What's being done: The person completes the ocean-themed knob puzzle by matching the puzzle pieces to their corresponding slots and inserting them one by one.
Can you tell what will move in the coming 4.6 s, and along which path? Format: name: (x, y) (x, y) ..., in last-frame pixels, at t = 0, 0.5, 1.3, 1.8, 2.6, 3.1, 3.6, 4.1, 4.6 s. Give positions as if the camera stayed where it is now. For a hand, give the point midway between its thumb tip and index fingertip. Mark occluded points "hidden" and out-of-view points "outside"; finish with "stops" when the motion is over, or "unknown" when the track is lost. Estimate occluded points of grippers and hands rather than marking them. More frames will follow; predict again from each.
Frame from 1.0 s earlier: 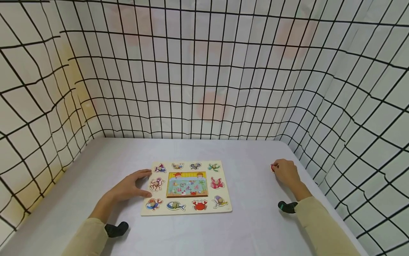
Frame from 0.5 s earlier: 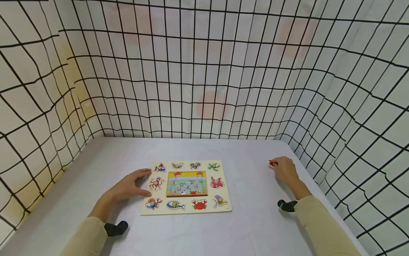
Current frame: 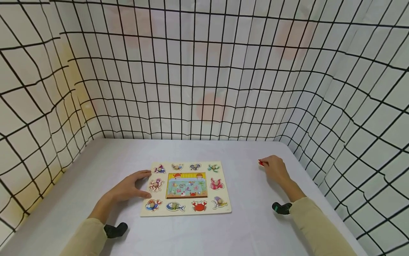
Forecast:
red crab puzzle piece: (262, 164) (250, 163) (236, 166) (227, 171) (215, 181) (207, 193) (199, 204) stops
right hand: (264, 161) (252, 161) (238, 165) (230, 170) (217, 181) (209, 192) (201, 203) (199, 205) (199, 206)

